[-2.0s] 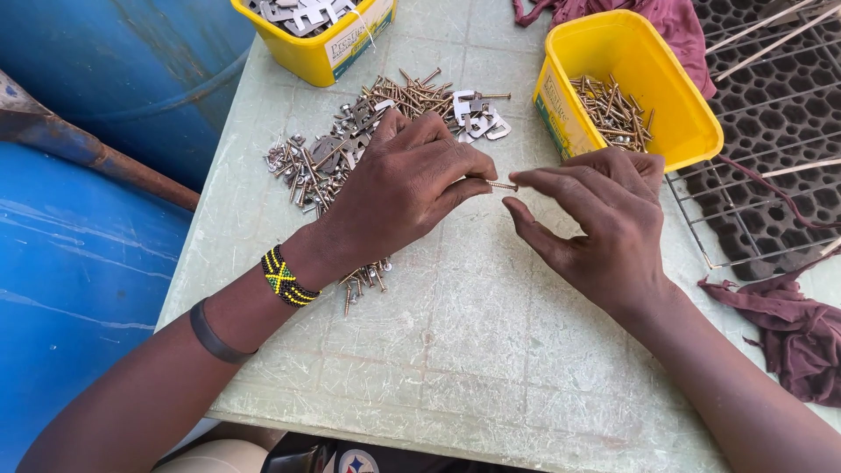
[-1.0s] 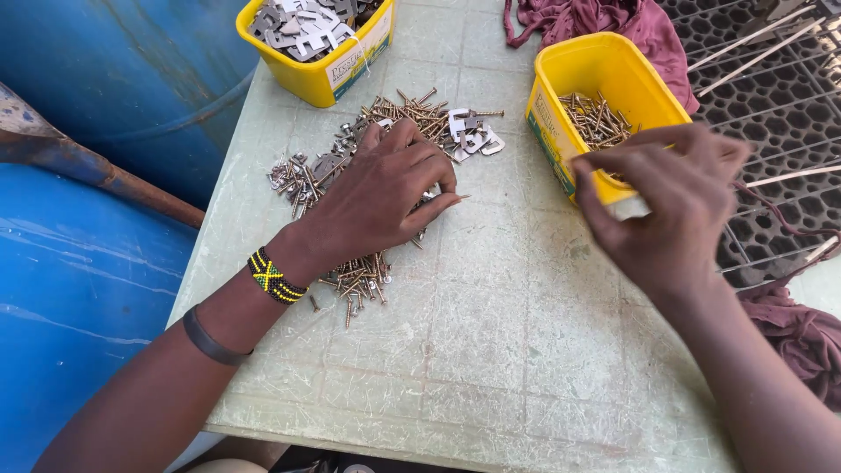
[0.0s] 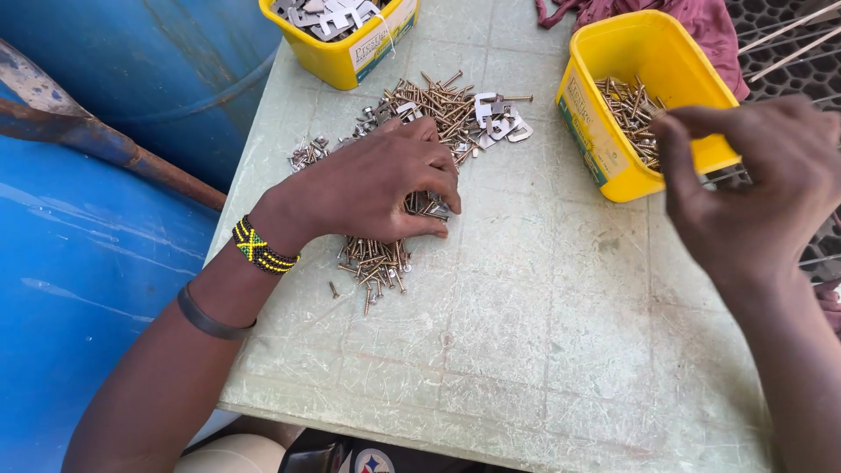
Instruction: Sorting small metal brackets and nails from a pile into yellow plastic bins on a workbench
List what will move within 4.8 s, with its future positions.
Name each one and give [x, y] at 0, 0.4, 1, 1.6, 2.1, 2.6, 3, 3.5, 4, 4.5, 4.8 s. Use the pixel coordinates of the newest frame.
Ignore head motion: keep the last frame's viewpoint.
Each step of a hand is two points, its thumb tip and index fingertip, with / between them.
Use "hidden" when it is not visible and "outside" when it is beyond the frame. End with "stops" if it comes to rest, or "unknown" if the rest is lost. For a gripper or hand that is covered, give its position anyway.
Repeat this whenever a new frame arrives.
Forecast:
brass nail: hidden [436, 232] [434, 233] [526, 212] hidden hidden hidden hidden hidden hidden hidden
brass nail: hidden hidden hidden hidden hidden hidden [505, 205] [516, 193] [645, 34] hidden hidden
brass nail: hidden hidden hidden hidden hidden hidden hidden [490, 180] [484, 184] [515, 181] [521, 193]
left hand: [446, 237]/[452, 216] [448, 223]/[440, 218] [442, 226]/[438, 220] [534, 220]/[507, 212] [448, 236]/[450, 208] [470, 192]/[466, 187] [515, 186]/[518, 173] [501, 166]/[501, 149] [499, 179]/[493, 164] [506, 180]/[507, 162] [513, 196]/[517, 174]
right hand: [662, 111]/[673, 119] [651, 127]/[645, 125] [517, 230]/[512, 222] [525, 219]/[540, 211] [733, 83]/[736, 59] [578, 175]/[570, 173] [507, 223]/[516, 192] [520, 213]/[530, 203] [656, 55]/[678, 59] [577, 150]/[578, 139] [541, 195]/[529, 182]

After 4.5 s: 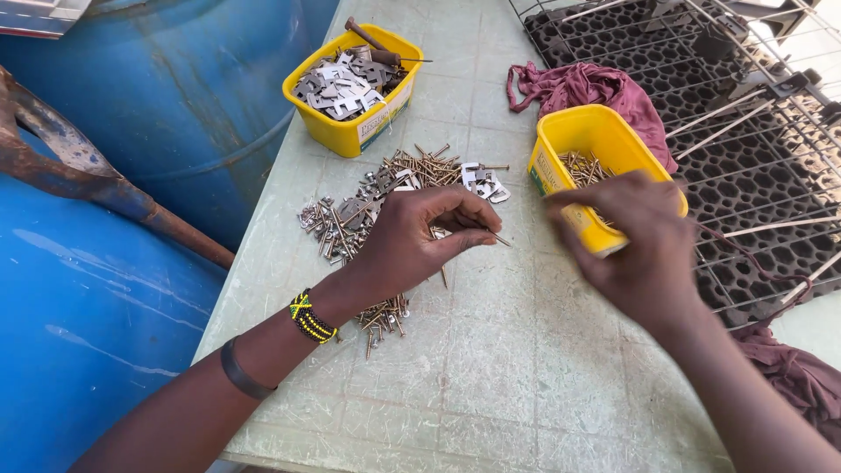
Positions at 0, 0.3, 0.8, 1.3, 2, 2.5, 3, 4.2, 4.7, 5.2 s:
brass nail: [502, 240] [507, 250] [523, 232] hidden hidden hidden hidden hidden hidden hidden
brass nail: hidden hidden hidden [467, 242] [515, 234] [551, 208] hidden hidden hidden hidden
brass nail: [443, 277] [443, 277] [443, 277] [443, 277] [443, 277] [490, 289] hidden hidden hidden hidden
left hand: [494, 240]/[495, 224] [501, 252]/[503, 235] [460, 270]/[453, 252] [469, 251]/[471, 240] [503, 247]/[500, 241] [494, 294]/[507, 269] [503, 281]/[495, 272] [442, 246]/[439, 243] [450, 240]/[452, 239] [499, 251]/[502, 243]
right hand: [550, 215]/[551, 206] [523, 251]/[513, 240] [528, 242]/[540, 227] [630, 159]/[652, 122] [530, 236]/[546, 215] [561, 219]/[574, 208] [637, 166]/[643, 162] [638, 171]/[648, 161] [588, 198]/[586, 197] [503, 270]/[500, 264]

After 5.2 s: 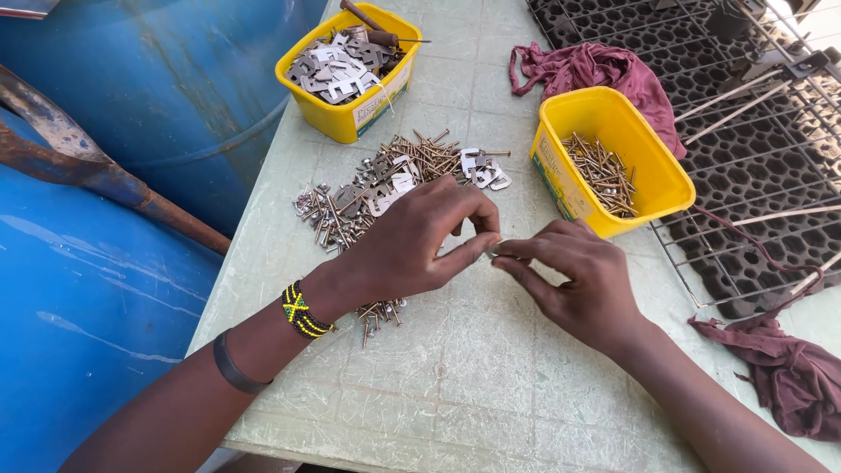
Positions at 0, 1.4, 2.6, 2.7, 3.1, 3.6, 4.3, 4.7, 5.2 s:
brass nail: hidden hidden hidden hidden hidden [429, 263] [498, 249] hidden hidden
left hand: [496, 239]/[499, 231] [370, 87]/[383, 80] [445, 245]/[435, 231] [449, 243]/[435, 233] [442, 236]/[433, 232] [431, 266]/[424, 259] [499, 247]/[496, 237] [448, 250]/[469, 243] [452, 245]/[454, 248]
right hand: [500, 259]/[497, 252] [495, 265]/[485, 258] [492, 266]/[482, 263] [494, 266]/[482, 261] [488, 267]/[480, 265] [486, 269]/[478, 267] [505, 259]/[507, 242] [612, 170]/[627, 176] [606, 179]/[614, 174]

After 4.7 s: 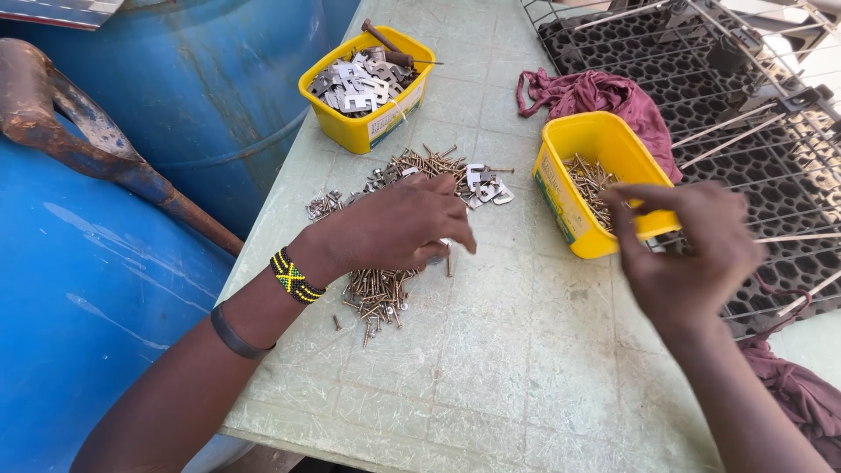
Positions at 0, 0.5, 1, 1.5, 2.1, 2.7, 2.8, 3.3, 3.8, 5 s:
brass nail: [448, 264] [462, 264] [506, 242] hidden hidden hidden hidden hidden hidden hidden
dark flat metal piece: hidden hidden hidden hidden [430, 243] [434, 251] [435, 250] [503, 256] hidden hidden
left hand: [449, 258]/[470, 253] [454, 255]/[455, 257] [484, 254]/[503, 222] [440, 258]/[437, 256] [437, 278]/[436, 257] [438, 287]/[439, 262] [444, 280]/[442, 262] [491, 270]/[517, 243] [419, 123]/[412, 74] [444, 261]/[442, 248]
right hand: [606, 189]/[620, 196] [602, 199]/[610, 194] [526, 253]/[525, 244] [666, 169]/[667, 162] [512, 257]/[507, 247] [506, 262]/[495, 258] [505, 264]/[495, 259] [503, 264]/[507, 261] [494, 275]/[492, 275] [466, 308]/[462, 294]

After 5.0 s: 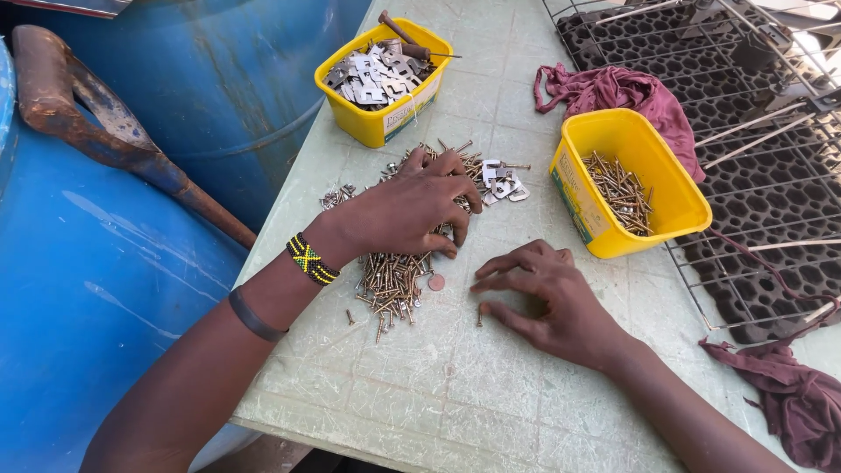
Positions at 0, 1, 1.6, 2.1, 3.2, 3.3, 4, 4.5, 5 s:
round silver metal piece: hidden hidden hidden [442, 267] [442, 267] [442, 267] [444, 265] [443, 269] [484, 250]
left hand: [455, 259]/[454, 245] [458, 253]/[447, 244] [454, 245]/[451, 243] [459, 258]/[450, 244] [465, 259]/[452, 246] [466, 258]/[455, 246] [472, 255]/[459, 247] [467, 261]/[455, 249] [494, 252]/[487, 242]
right hand: [478, 307]/[474, 293] [480, 321]/[483, 311] [642, 181]/[647, 177] [518, 267]/[511, 261] [492, 281]/[486, 276] [491, 283]/[486, 277] [493, 279]/[484, 271] [491, 283]/[484, 276] [492, 275]/[493, 262]

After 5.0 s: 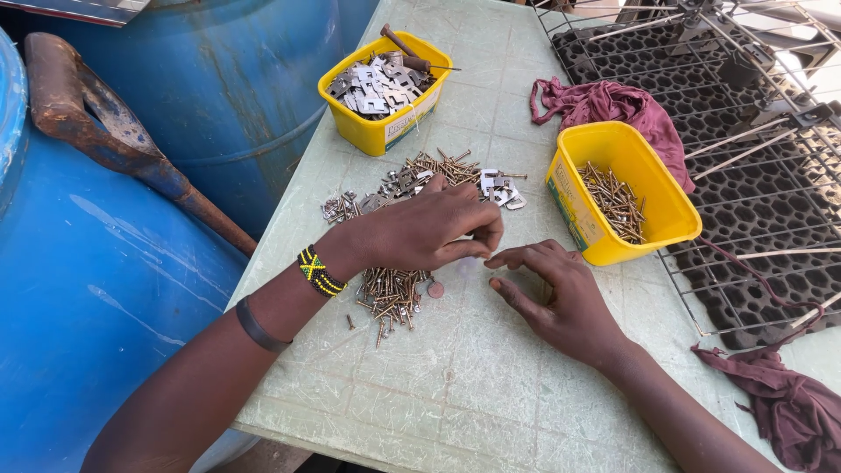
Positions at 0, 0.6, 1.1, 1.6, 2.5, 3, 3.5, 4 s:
round silver metal piece: [484, 256] [508, 266] hidden hidden hidden hidden hidden hidden
left hand: [493, 258]/[487, 248] [501, 272]/[513, 240] [429, 124]/[435, 120] [387, 104]/[374, 98] [459, 275]/[452, 254] [467, 267]/[449, 252] [476, 222]/[477, 211] [471, 223]/[469, 217]
right hand: [491, 281]/[492, 268] [515, 265]/[510, 278] [516, 256]/[502, 258] [483, 290]/[471, 282] [461, 276]/[460, 271] [467, 268]/[473, 265] [523, 255]/[531, 248] [653, 171]/[672, 143]

